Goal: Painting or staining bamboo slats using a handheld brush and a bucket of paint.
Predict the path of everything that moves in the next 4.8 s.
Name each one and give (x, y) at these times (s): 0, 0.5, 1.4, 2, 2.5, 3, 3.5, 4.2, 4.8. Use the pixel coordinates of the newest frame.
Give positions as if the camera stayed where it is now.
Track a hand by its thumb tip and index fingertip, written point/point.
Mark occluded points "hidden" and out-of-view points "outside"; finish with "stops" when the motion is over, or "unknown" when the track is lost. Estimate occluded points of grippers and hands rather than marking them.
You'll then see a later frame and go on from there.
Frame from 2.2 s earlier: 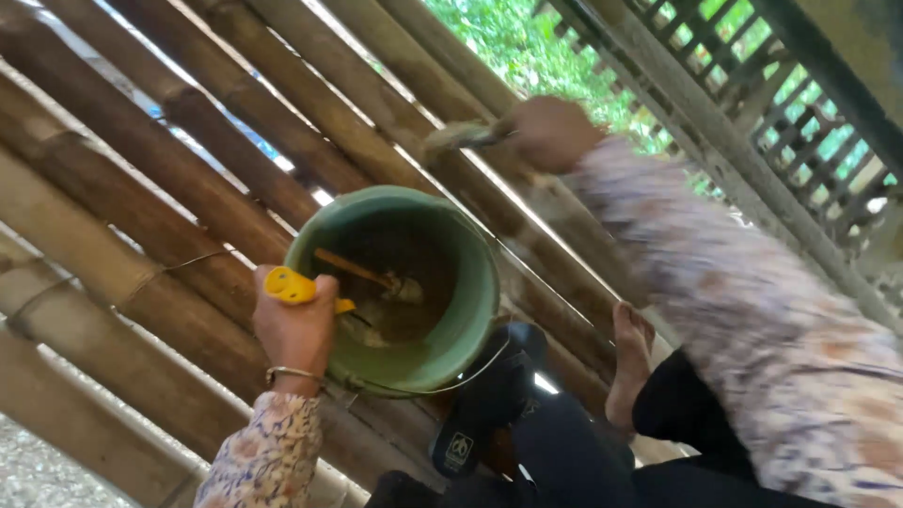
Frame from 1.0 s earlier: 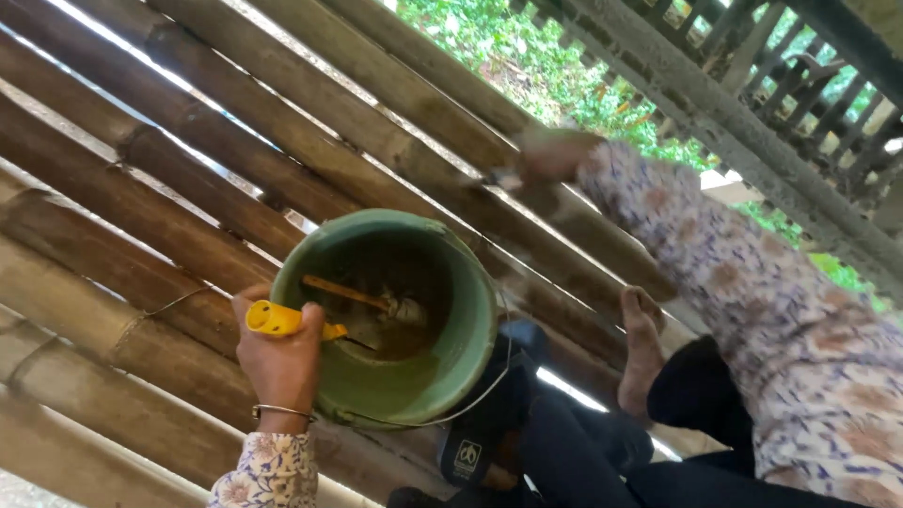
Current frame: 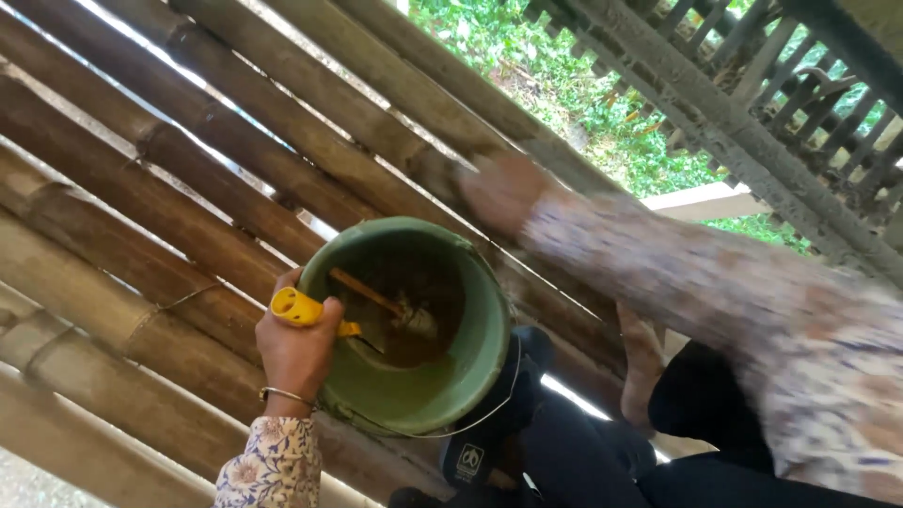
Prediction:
green plastic bucket: (402, 326) (393, 337) (382, 350) (383, 347) stops
paintbrush with red-tipped handle: (451, 175) (435, 175) (486, 204) (468, 161) (470, 163) (463, 164) (475, 184) (419, 171) (419, 161)
yellow-handled paint roller: (306, 310) (292, 339) (277, 360) stops
left hand: (334, 301)/(307, 274) (319, 324)/(292, 298) (300, 341)/(282, 319) (307, 339)/(279, 314) (303, 337)/(283, 314) (302, 337)/(281, 314) (306, 336)/(278, 313) (305, 339)/(276, 314) (303, 340)/(272, 317)
right hand: (473, 204)/(487, 214) (465, 212)/(465, 208) (534, 225)/(536, 223) (487, 184)/(505, 179) (489, 170)/(504, 186) (468, 175)/(503, 187) (448, 151)/(432, 151) (436, 176)/(429, 184) (453, 187)/(468, 208)

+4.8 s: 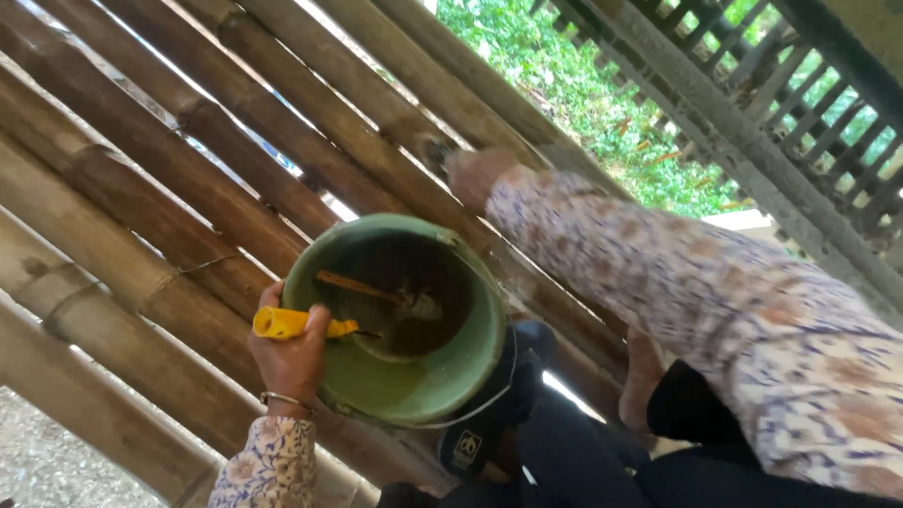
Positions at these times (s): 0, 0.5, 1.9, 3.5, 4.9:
green plastic bucket: (394, 320) (399, 317) (404, 303) (420, 292) (367, 371)
paintbrush with red-tipped handle: (443, 157) (468, 152) (540, 220) (450, 139) (538, 224)
yellow-handled paint roller: (293, 325) (301, 321) (310, 300) (351, 252) (280, 358)
left hand: (321, 311)/(293, 286) (330, 305)/(304, 278) (338, 286)/(314, 265) (373, 264)/(320, 236) (312, 417)/(281, 388)
right hand: (473, 184)/(486, 206) (506, 184)/(512, 190) (542, 216)/(560, 219) (474, 163)/(468, 154) (530, 232)/(531, 228)

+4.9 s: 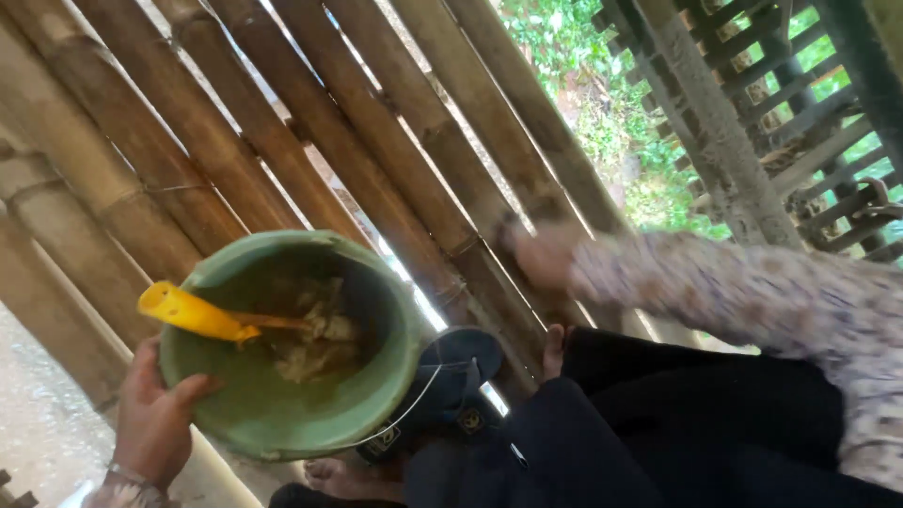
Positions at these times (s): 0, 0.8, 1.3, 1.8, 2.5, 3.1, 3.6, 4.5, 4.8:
green plastic bucket: (289, 344) (268, 372) (272, 376) (249, 402) (226, 410) (198, 422) (184, 442) (200, 495) (168, 485)
paintbrush with red-tipped handle: (511, 236) (420, 136) (402, 188) (240, 365) (192, 419) (55, 248) (129, 267) (156, 256) (211, 328)
yellow-handled paint roller: (198, 313) (177, 353) (183, 358) (153, 407) (139, 412) (122, 439) (106, 482) outside outside
left hand: (215, 380)/(194, 342) (192, 406)/(173, 381) (179, 385)/(171, 384) (156, 436)/(148, 442) (157, 443)/(137, 425) (141, 474)/(129, 460) outside/(130, 493) outside outside
right hand: (499, 242)/(503, 238) (436, 162)/(425, 153) (445, 212)/(418, 191) (320, 342)/(296, 348) (201, 441)/(204, 428) (80, 251)/(74, 250) (170, 281)/(144, 283) (193, 259)/(156, 264) (239, 333)/(230, 340)

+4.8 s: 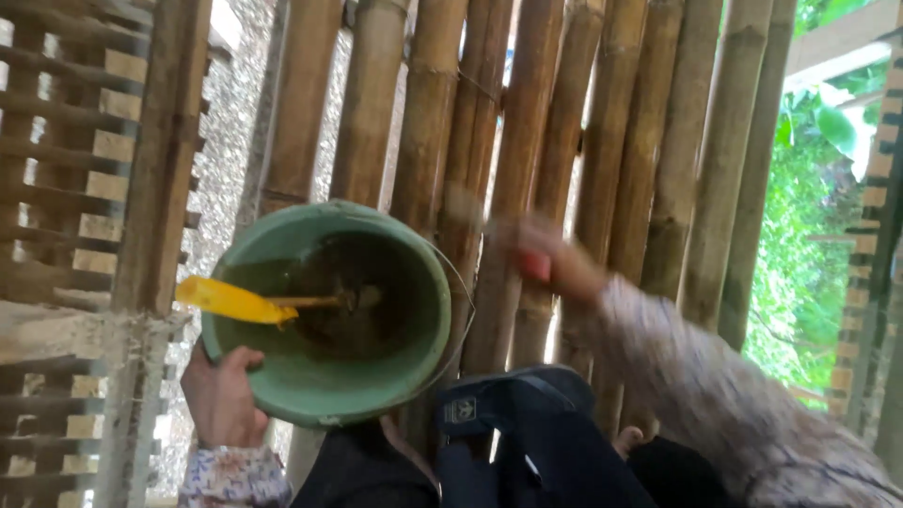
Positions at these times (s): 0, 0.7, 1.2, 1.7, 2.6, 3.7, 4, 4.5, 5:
green plastic bucket: (327, 313) (322, 284) (326, 283) (327, 288) (317, 338) (307, 390) stops
paintbrush with red-tipped handle: (494, 231) (498, 238) (477, 261) (454, 200) (397, 147) (447, 293) (458, 219) (448, 276) (468, 337)
yellow-handled paint roller: (234, 301) (232, 272) (234, 272) (233, 274) (223, 332) (212, 373) stops
left hand: (260, 357)/(240, 325) (256, 331)/(236, 301) (260, 332)/(235, 301) (265, 327)/(247, 308) (272, 406)/(245, 375) (250, 450)/(226, 419) (247, 452)/(230, 419) (245, 461)/(224, 419) (246, 459)/(225, 413)
right hand: (509, 253)/(500, 253) (508, 262)/(499, 256) (489, 270)/(483, 271) (473, 214)/(464, 206) (413, 185)/(409, 186) (469, 316)/(454, 304) (483, 256)/(472, 255) (456, 308)/(456, 282) (493, 353)/(482, 350)

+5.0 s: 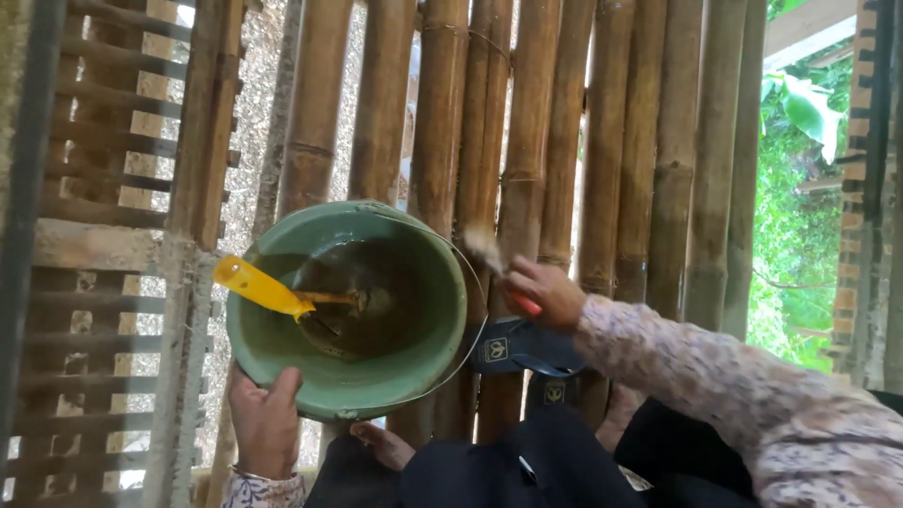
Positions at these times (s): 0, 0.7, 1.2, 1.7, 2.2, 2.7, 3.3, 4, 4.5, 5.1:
green plastic bucket: (347, 310) (356, 314) (361, 308) (354, 310) (354, 326) (357, 327) stops
paintbrush with red-tipped handle: (497, 268) (497, 198) (470, 194) (476, 230) (505, 290) (501, 157) (500, 139) (452, 220) (400, 327) (426, 328)
yellow-handled paint roller: (262, 286) (278, 272) (284, 265) (282, 266) (317, 251) (319, 252) (320, 248) (321, 250) (317, 245) (340, 274)
left hand: (300, 374)/(274, 336) (293, 360)/(280, 324) (325, 314)/(264, 268) (452, 384)/(456, 327) (406, 433)/(432, 386) (438, 388)/(435, 361) (406, 348)/(412, 333) (389, 341)/(392, 323) (339, 262)/(295, 225) (356, 284)/(320, 269)
right hand: (521, 282)/(513, 278) (511, 223)/(501, 219) (488, 217)/(464, 200) (487, 244)/(478, 236) (526, 301)/(513, 294) (506, 158)/(522, 178) (494, 142)/(501, 163) (469, 232)/(458, 231) (397, 339)/(400, 326) (447, 377)/(437, 357)

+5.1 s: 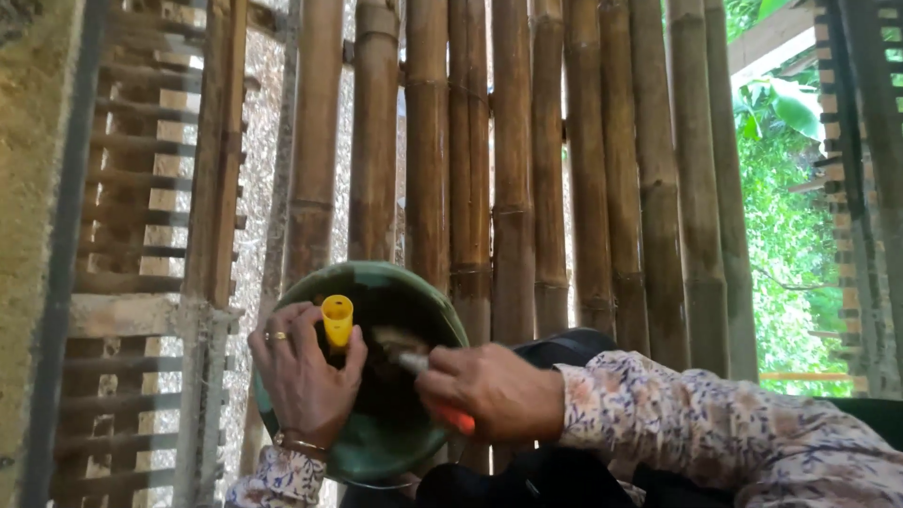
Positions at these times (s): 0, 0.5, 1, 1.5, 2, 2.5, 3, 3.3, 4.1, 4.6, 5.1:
green plastic bucket: (361, 373) (369, 376) (371, 368) (398, 341) (410, 317) (416, 334) (388, 363) (380, 372) (355, 383) (362, 382) (355, 372)
paintbrush with red-tipped handle: (419, 367) (472, 157) (474, 73) (464, 84) (459, 144) (473, 208) (479, 268) (440, 213) (480, 207) (427, 169) (402, 118)
yellow-handled paint roller: (337, 322) (331, 300) (342, 290) (343, 260) (347, 241) (357, 256) (300, 309) (281, 330) (256, 364) (285, 318) (295, 293)
left hand: (353, 330)/(318, 319) (330, 328)/(297, 286) (351, 317)/(319, 263) (361, 284)/(319, 251) (373, 267)/(336, 249) (380, 281)/(344, 254) (334, 329)/(289, 310) (317, 348)/(273, 341) (293, 373)/(232, 381) (314, 329)/(262, 316) (316, 303)/(271, 295)
right hand: (442, 413)/(431, 394) (480, 169)/(475, 168) (479, 95)/(476, 95) (476, 100)/(470, 93) (483, 177)/(457, 154) (500, 222)/(475, 211) (493, 287)/(472, 275) (462, 247)/(443, 238) (483, 216)/(484, 227) (437, 196)/(436, 189) (411, 163)/(415, 164)

